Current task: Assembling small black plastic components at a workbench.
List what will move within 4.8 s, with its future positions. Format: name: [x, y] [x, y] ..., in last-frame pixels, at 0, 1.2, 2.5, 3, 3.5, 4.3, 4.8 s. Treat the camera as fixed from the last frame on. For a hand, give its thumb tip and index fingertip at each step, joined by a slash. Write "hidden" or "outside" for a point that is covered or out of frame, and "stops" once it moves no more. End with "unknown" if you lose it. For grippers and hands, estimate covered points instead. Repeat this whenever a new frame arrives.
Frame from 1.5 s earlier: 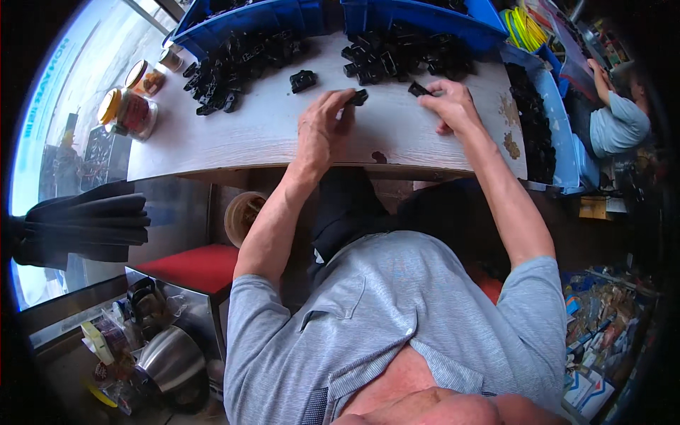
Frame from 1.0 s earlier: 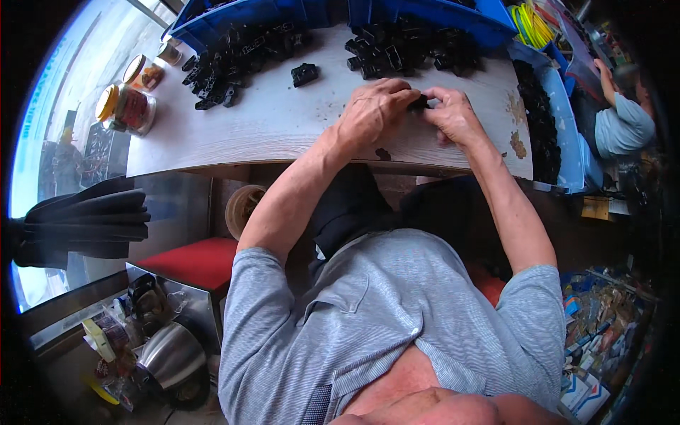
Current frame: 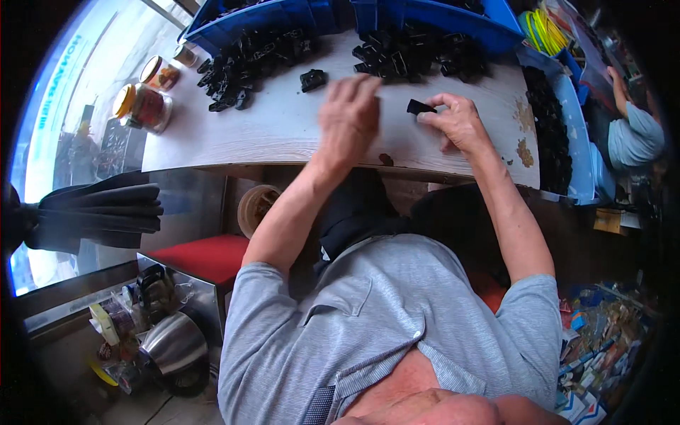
black plastic clip housing: [421, 107] [522, 100] stops
black plastic clip insert: [313, 84] [326, 94] [359, 89] [384, 89] [396, 102] [396, 109] hidden
black plastic clip housing: hidden hidden [394, 59] [388, 102] [406, 101] [405, 109] [401, 109]
left hand: [376, 100]/[378, 79] [314, 98]/[331, 82] [348, 103]/[353, 84] [373, 95]/[381, 80] [384, 104]/[395, 90] [379, 117]/[404, 100] [378, 122]/[405, 100]
right hand: [421, 118]/[423, 108] [406, 73]/[416, 74] [390, 68]/[399, 67] [398, 109]/[402, 107] [407, 113]/[406, 99] [405, 118]/[402, 105] [398, 117]/[398, 107]

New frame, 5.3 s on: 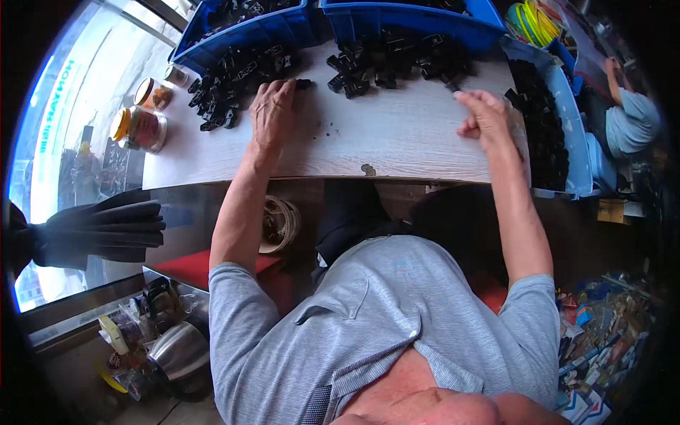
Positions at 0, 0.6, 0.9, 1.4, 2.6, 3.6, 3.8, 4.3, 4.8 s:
black plastic clip insert: [304, 84] [299, 83] [299, 86] [300, 88] [390, 112] hidden hidden hidden hidden
black plastic clip housing: hidden hidden [389, 81] [390, 84] [398, 108] [399, 112] [397, 112] [396, 115] [385, 115]
left hand: [292, 95]/[293, 79] [294, 92]/[293, 79] [291, 92]/[288, 83] [295, 100]/[294, 83] [375, 119]/[390, 102] [376, 132]/[393, 104] [376, 132]/[392, 104] [376, 138]/[388, 109] [370, 146]/[380, 113]
right hand: [456, 92]/[462, 94] [424, 86]/[430, 81] [381, 89]/[388, 78] [381, 89]/[384, 84] [404, 121]/[400, 108] [401, 121]/[393, 109] [400, 120]/[392, 109] [398, 122]/[392, 112] [389, 124]/[384, 110]

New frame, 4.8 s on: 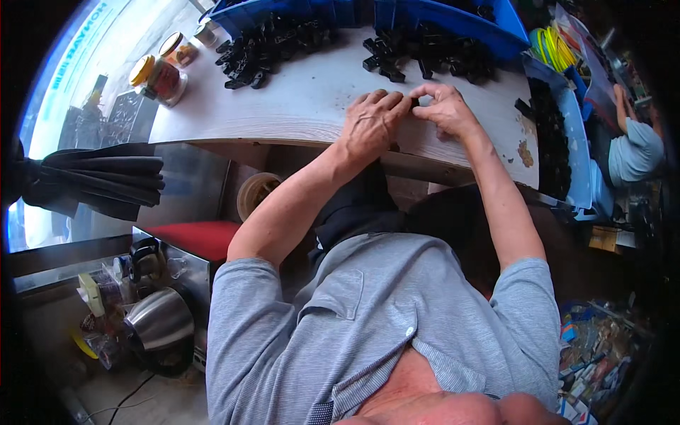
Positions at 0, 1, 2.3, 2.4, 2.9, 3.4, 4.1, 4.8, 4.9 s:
black plastic clip housing: [414, 102] [454, 92] hidden hidden hidden hidden hidden hidden hidden
black plastic clip insert: hidden [291, 79] [349, 87] [354, 87] [364, 81] [395, 95] hidden hidden hidden
black plastic clip housing: hidden hidden [390, 76] [390, 76] [389, 75] [402, 92] [395, 95] [515, 75] [515, 75]
black plastic clip insert: hidden [308, 66] [308, 66] [308, 66] [308, 66] [308, 66] [308, 66] [327, 71] [329, 72]
left hand: [395, 129]/[411, 99] [298, 75]/[289, 68] [345, 95]/[346, 81] [347, 94]/[348, 79] [357, 86]/[359, 72] [383, 94]/[397, 85] [375, 107]/[390, 87] [320, 76]/[320, 67] [320, 70]/[317, 65]
right hand: [417, 111]/[413, 98] [458, 99]/[462, 99] [397, 86]/[401, 85] [398, 88]/[402, 86] [390, 85]/[397, 75] [407, 107]/[405, 97] [401, 108]/[402, 98] [517, 96]/[520, 100] [495, 89]/[499, 93]

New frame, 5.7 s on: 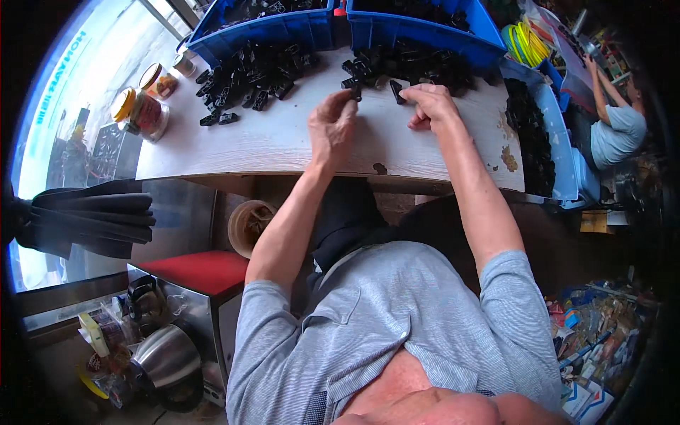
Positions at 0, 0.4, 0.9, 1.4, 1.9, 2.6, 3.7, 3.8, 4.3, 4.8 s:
black plastic clip insert: [355, 93] [387, 86] [391, 88] [387, 87] [379, 91] [375, 98] hidden hidden hidden hidden
black plastic clip housing: [397, 92] [396, 97] [401, 100] [403, 98] [394, 100] [388, 111] [393, 117] [390, 117] [482, 90] hidden
black plastic clip insert: hidden hidden hidden hidden hidden hidden hidden hidden [294, 89] [313, 90]
left hand: [356, 102]/[354, 92] [387, 89]/[380, 80] [391, 95]/[388, 84] [382, 93]/[381, 84] [380, 96]/[374, 86] [376, 105]/[370, 91] [372, 132]/[395, 110] [368, 126]/[385, 103] [291, 100]/[287, 88] [310, 95]/[302, 94]
right hand: [402, 91]/[406, 94] [396, 102]/[399, 103] [398, 108]/[399, 103] [396, 106]/[392, 99] [389, 111]/[388, 105] [385, 115]/[388, 114] [388, 126]/[386, 117] [387, 126]/[387, 117] [478, 95]/[482, 98] [446, 87]/[457, 74]

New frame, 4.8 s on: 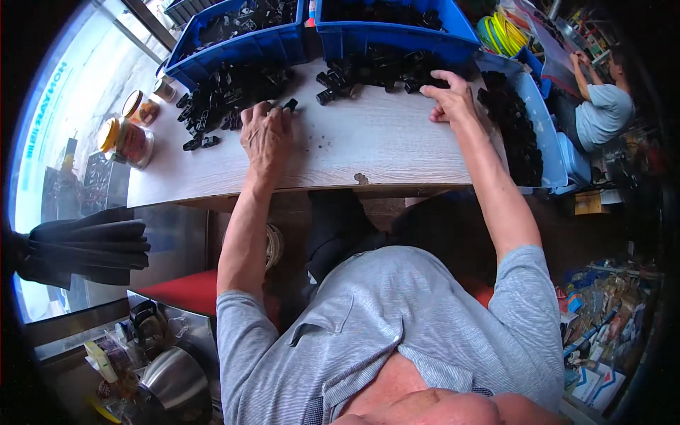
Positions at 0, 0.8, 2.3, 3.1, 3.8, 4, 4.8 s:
black plastic clip insert: [290, 105] [330, 106] [380, 120] [384, 124] hidden hidden hidden
black plastic clip housing: [438, 84] [391, 95] [389, 118] [392, 121] [388, 122] [388, 122] [459, 98]
left hand: [287, 110]/[280, 110] [330, 112]/[326, 99] [372, 122]/[382, 108] [367, 133]/[388, 114] [368, 140]/[386, 116] [370, 139]/[387, 114] [289, 125]/[294, 107]
right hand: [423, 88]/[432, 73] [392, 102]/[398, 100] [378, 130]/[381, 122] [386, 133]/[379, 123] [385, 131]/[377, 121] [386, 129]/[380, 119] [455, 102]/[459, 103]

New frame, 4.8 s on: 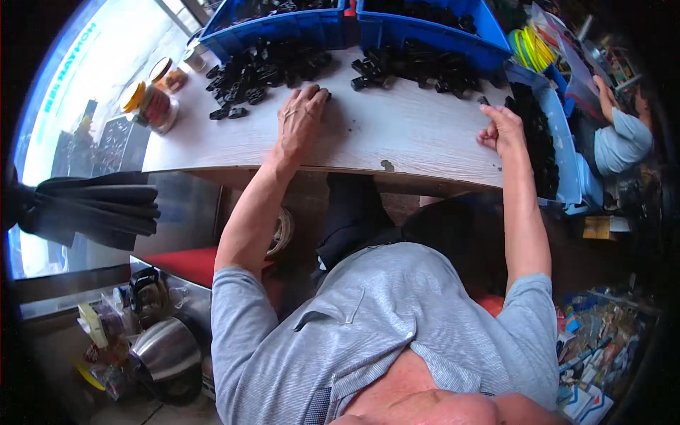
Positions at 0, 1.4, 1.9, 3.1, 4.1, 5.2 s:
black plastic clip housing: [484, 102] [505, 115] [505, 115] [505, 115] hidden hidden
black plastic clip insert: [325, 96] [358, 105] [386, 105] hidden hidden hidden
black plastic clip housing: hidden [433, 96] [423, 105] [432, 110] [495, 104] [496, 102]
black plastic clip insert: hidden hidden hidden hidden [287, 94] [419, 109]
black plastic clip housing: hidden hidden hidden hidden [442, 107] [427, 113]
left hand: [316, 108]/[323, 91] [351, 116]/[354, 100] [377, 111]/[384, 98] [411, 125]/[428, 104] [293, 110]/[294, 91] [409, 112]/[420, 99]
right hand: [480, 105]/[484, 107] [435, 100]/[442, 93] [432, 108]/[434, 105] [431, 120]/[425, 110] [496, 107]/[501, 102] [432, 121]/[430, 110]

